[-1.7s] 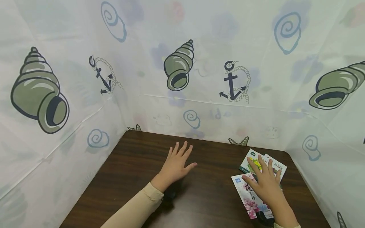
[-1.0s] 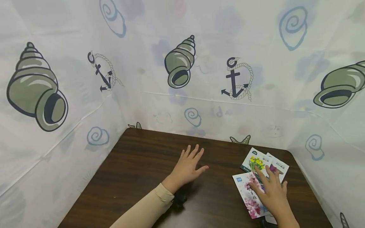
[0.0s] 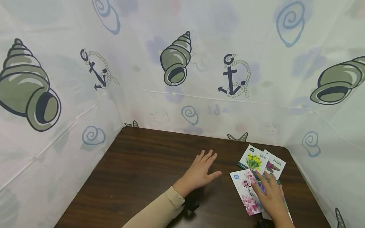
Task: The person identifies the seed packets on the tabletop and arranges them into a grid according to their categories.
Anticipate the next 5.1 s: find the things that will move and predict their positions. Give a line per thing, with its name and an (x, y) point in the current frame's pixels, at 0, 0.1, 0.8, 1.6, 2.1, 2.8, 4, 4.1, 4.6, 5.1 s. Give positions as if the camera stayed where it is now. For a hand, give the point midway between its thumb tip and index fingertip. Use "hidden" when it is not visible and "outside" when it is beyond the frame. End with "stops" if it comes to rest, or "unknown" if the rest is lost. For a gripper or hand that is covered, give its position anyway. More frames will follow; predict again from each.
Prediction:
pink blossom seed packet: (249, 191) (249, 191) (249, 191) (249, 190) (246, 191) (234, 193) (221, 187) (221, 186) (218, 186) (217, 187)
left hand: (214, 163) (215, 163) (232, 177) (237, 193) (235, 192) (226, 194) (220, 190) stops
right hand: (248, 177) (249, 177) (252, 176) (259, 180) (259, 182) (258, 183) (257, 183) stops

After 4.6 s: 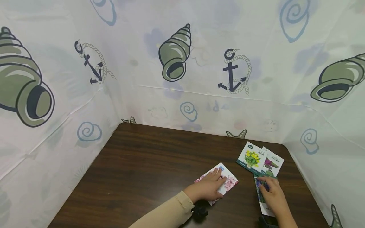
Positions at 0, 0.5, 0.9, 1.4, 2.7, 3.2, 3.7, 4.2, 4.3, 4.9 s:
pink blossom seed packet: (217, 184) (215, 184) (215, 182) (215, 182) (203, 169) (199, 166) (194, 162) (190, 159) (188, 159) (184, 156)
left hand: (220, 186) (218, 186) (219, 183) (218, 182) (206, 170) (202, 166) (197, 161) (193, 158) (192, 157) (188, 154)

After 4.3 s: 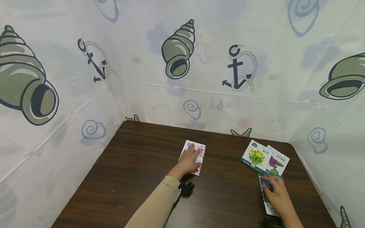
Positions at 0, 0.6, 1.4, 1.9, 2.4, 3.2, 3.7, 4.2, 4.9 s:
pink blossom seed packet: (192, 157) (187, 154) (178, 148) (175, 144) stops
lavender seed packet: (273, 194) (273, 194) (273, 194) (273, 194) (273, 194) (271, 195) (269, 195) (263, 196) (253, 193)
left hand: (196, 156) (191, 152) (182, 146) (178, 142) (177, 142) (177, 144) stops
right hand: (257, 182) (257, 182) (258, 182) (257, 182) (258, 182) (257, 184) (255, 184) (249, 185) (238, 183)

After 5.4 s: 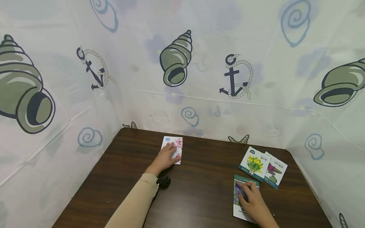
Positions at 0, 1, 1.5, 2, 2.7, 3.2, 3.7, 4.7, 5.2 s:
lavender seed packet: (246, 198) (239, 194) (236, 191) (231, 184) (222, 176) (217, 170) (213, 164) (209, 157) (207, 154)
right hand: (231, 188) (224, 189) (221, 186) (216, 180) (209, 172) (204, 167) (203, 166) (204, 163) (204, 163)

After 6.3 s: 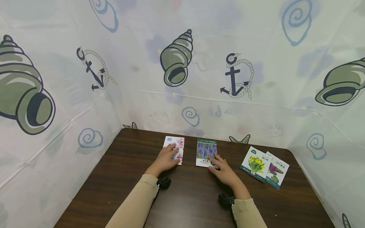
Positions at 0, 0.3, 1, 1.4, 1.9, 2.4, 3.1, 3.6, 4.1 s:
yellow flower seed packet: (256, 164) (256, 164) (256, 164) (256, 164) (256, 164) (255, 162) (251, 161) (246, 160) (243, 161)
right hand: (204, 161) (207, 159) (216, 156) (228, 153) (244, 156) (245, 161) (238, 161) (233, 161) (231, 161)

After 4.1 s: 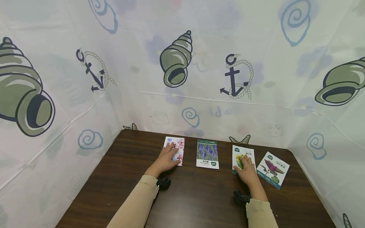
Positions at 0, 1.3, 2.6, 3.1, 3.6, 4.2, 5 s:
yellow flower seed packet: (244, 161) (241, 166) (235, 179) (232, 183) (229, 189) (222, 195) (204, 195)
right hand: (232, 161) (229, 165) (225, 180) (221, 180) (218, 186) (210, 193) (193, 192)

